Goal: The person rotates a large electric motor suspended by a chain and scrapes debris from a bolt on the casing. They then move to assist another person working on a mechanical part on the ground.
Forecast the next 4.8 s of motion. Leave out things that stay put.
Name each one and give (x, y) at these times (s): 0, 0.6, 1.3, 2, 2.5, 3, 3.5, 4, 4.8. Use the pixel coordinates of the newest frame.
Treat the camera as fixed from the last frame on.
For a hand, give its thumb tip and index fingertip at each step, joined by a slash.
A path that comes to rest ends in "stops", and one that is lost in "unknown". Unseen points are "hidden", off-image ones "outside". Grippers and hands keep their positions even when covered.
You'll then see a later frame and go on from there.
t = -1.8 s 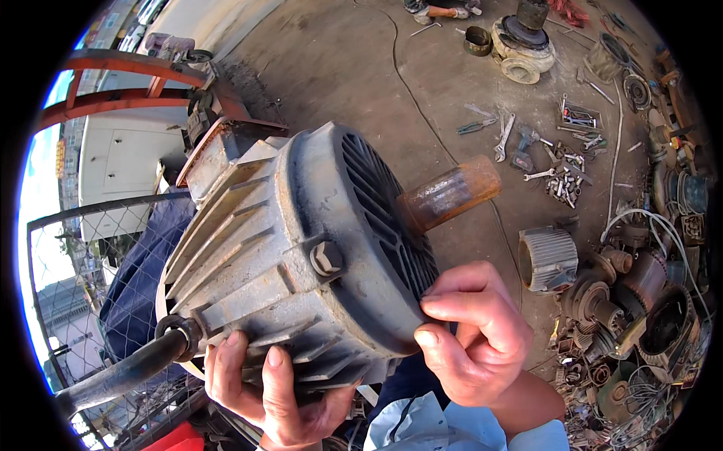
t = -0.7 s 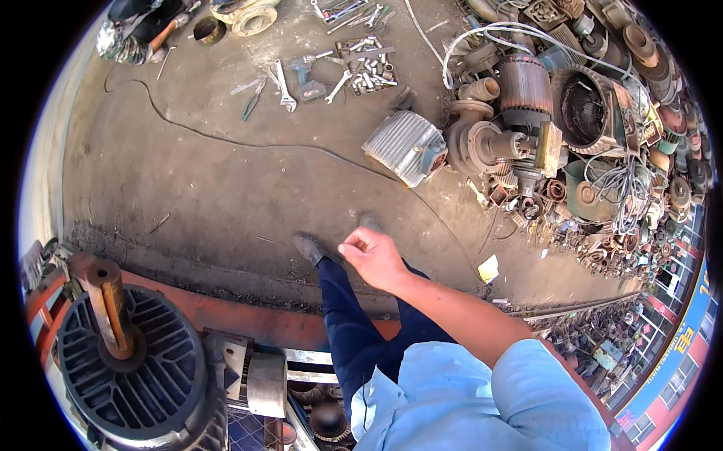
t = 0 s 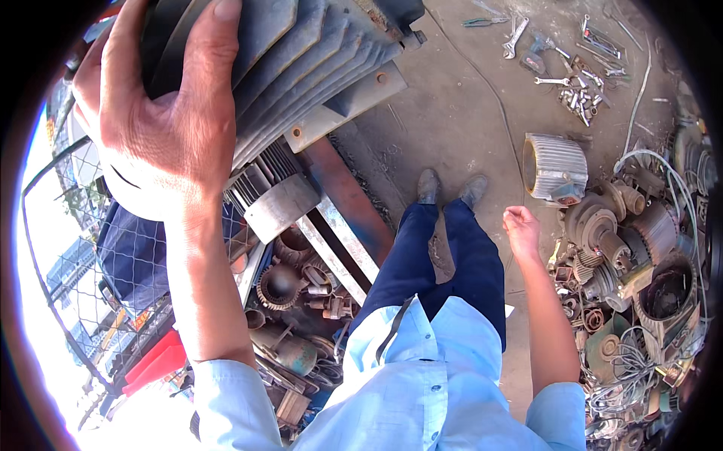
large gray finned electric motor: (260, 73) (254, 46) (187, 69) (187, 69) (187, 69) (187, 69) (181, 58) (185, 53) (197, 68)
dirty gray rag: (579, 139) (579, 139) (579, 139) (579, 139) (581, 144) (550, 104) (479, 0) outside outside
left hand: (225, 13)/outside (201, 43)/(151, 14) (86, 189)/(78, 184) unknown
right hand: (502, 211)/(503, 210) (481, 254)/(480, 254) (578, 184)/(576, 183) (574, 148)/(579, 146) (570, 141)/(575, 142) (554, 117)/(553, 114) (501, 28)/(503, 13) outside outside

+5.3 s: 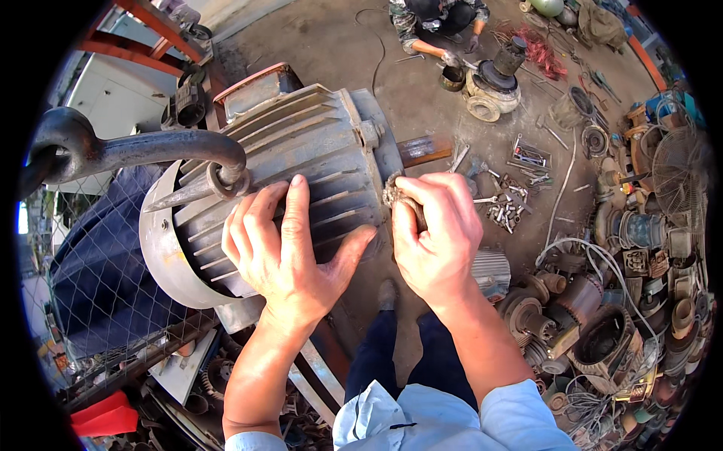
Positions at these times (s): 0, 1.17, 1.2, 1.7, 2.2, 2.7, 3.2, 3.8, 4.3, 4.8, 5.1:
large gray finned electric motor: (277, 189) (266, 182) (266, 181) (255, 181) (250, 179) (250, 186) (249, 188) (269, 180) (260, 167) (252, 181) (249, 179)
dirty gray rag: (402, 196) (396, 229) (397, 228) (353, 168) (330, 113) (355, 166) (357, 180) (385, 204) (347, 132) (364, 166) (360, 153)
left hand: (364, 228)/(299, 172) (315, 189)/(242, 152) (312, 189)/(240, 152) (320, 200)/(250, 161) (329, 198)/(260, 155) (328, 201)/(262, 161) (323, 206)/(256, 163) (308, 202)/(235, 162) (317, 204)/(255, 157) (328, 201)/(271, 155) (332, 200)/(271, 155)
right hand: (399, 197)/(403, 179) (399, 237)/(404, 222) (398, 235)/(403, 221) (352, 172)/(358, 156) (345, 138)/(348, 123) (353, 168)/(355, 151) (364, 193)/(360, 174) (385, 217)/(400, 206) (345, 176)/(351, 152) (359, 178)/(358, 149) (361, 162)/(362, 149)

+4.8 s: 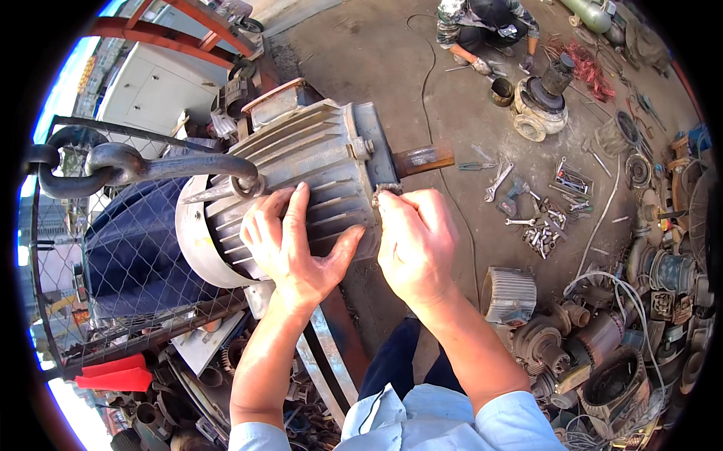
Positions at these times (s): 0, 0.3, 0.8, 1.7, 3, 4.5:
large gray finned electric motor: (288, 189) (282, 188) (267, 198) (265, 194) (271, 196) (346, 231)
dirty gray rag: (385, 194) (385, 181) (383, 184) (390, 195) (501, 317) (394, 364)
left hand: (354, 219)/(302, 176) (357, 219)/(302, 175) (355, 209)/(298, 166) (357, 209)/(302, 166) (259, 241)/(249, 219) (272, 255)/(279, 241)
right hand: (383, 203)/(381, 178) (385, 187)/(386, 177) (379, 195)/(385, 168) (386, 189)/(388, 179) (496, 316)/(499, 310) (392, 363)/(388, 356)

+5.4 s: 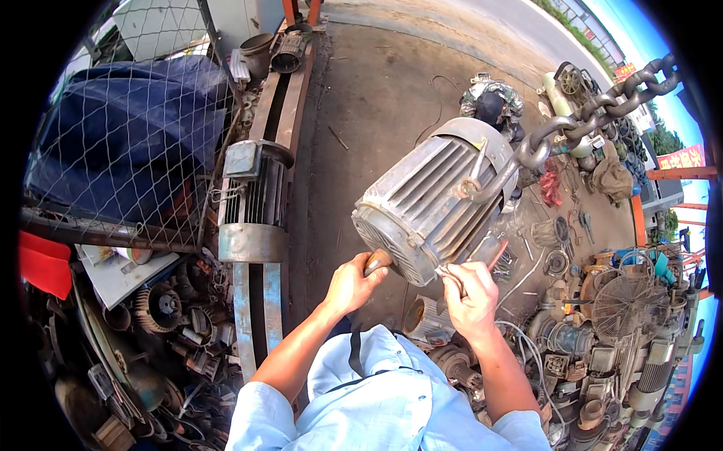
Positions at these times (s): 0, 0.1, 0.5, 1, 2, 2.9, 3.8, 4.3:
large gray finned electric motor: (438, 201) (433, 197) (423, 175) (409, 173) (414, 171) (435, 175) (467, 196) (455, 189)
dirty gray rag: (451, 278) (430, 259) hidden hidden hidden hidden hidden (486, 222)
left hand: (385, 273)/(370, 255) (391, 272)/(379, 261) (407, 279)/(392, 262) (407, 273)/(391, 261) (426, 274)/(410, 261) (395, 261)/(407, 260) (418, 232)/(444, 200) (439, 210)/(452, 182)
right hand: (444, 277)/(448, 267) (431, 265)/(432, 252) (396, 237)/(396, 231) (386, 242)/(390, 236) (410, 243)/(412, 239) (375, 244)/(380, 238) (452, 254)/(453, 253) (480, 223)/(485, 222)

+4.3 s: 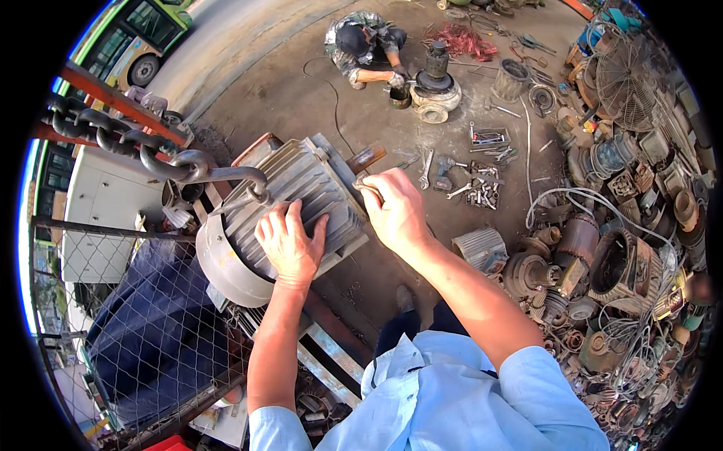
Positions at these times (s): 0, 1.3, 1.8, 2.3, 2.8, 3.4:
large gray finned electric motor: (285, 216) (277, 197) (271, 218) (321, 121) hidden hidden
dirty gray rag: (366, 186) (440, 170) (461, 128) (466, 110) (464, 94) (448, 62)
left hand: (322, 220)/(296, 199) (255, 221)/(230, 217) (229, 229)/(218, 249) (351, 118)/(337, 108) (422, 84)/(410, 69) (432, 72)/(421, 57)
right hand: (362, 192)/(364, 188) (435, 158)/(435, 152) (456, 122)/(454, 118) (464, 101)/(464, 99) (463, 90)/(464, 90) (447, 61)/(446, 61)

